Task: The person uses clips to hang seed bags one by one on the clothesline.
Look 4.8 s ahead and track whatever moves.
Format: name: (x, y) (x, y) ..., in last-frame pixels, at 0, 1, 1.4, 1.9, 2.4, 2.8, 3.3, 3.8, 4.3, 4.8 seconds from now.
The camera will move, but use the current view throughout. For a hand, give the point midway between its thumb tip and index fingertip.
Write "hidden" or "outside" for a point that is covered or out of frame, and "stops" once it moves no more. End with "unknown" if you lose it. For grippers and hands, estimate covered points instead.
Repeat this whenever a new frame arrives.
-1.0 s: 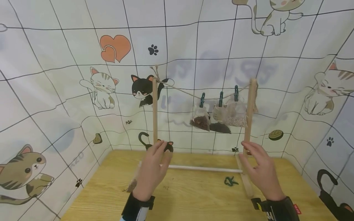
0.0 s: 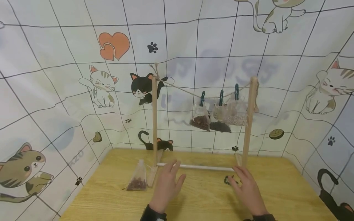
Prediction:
dark green clip: (228, 180) (230, 180) (226, 180) (206, 184) (205, 181) (205, 180) (209, 180) (211, 180) stops
left hand: (185, 168) (210, 190) (209, 189) (207, 186) (205, 186) (207, 188) (170, 165) (142, 165) (143, 168) (143, 171)
right hand: (233, 172) (236, 181) (232, 184) (212, 183) (212, 176) (210, 177) (213, 177) stops

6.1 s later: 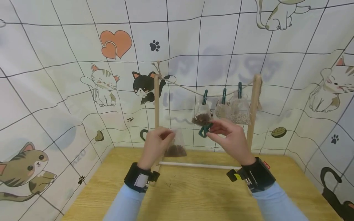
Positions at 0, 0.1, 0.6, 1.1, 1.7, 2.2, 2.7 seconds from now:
dark green clip: (205, 130) (203, 120) (191, 87) (185, 86) (182, 90) stops
mesh bag of reddish-brown seeds: (176, 145) (178, 138) (175, 113) (176, 106) (178, 107) (182, 109) (182, 108)
left hand: (177, 134) (177, 127) (177, 101) (178, 93) (179, 93) (180, 95) (169, 100)
right hand: (211, 129) (209, 119) (196, 85) (190, 82) (186, 82) (189, 81) (224, 89)

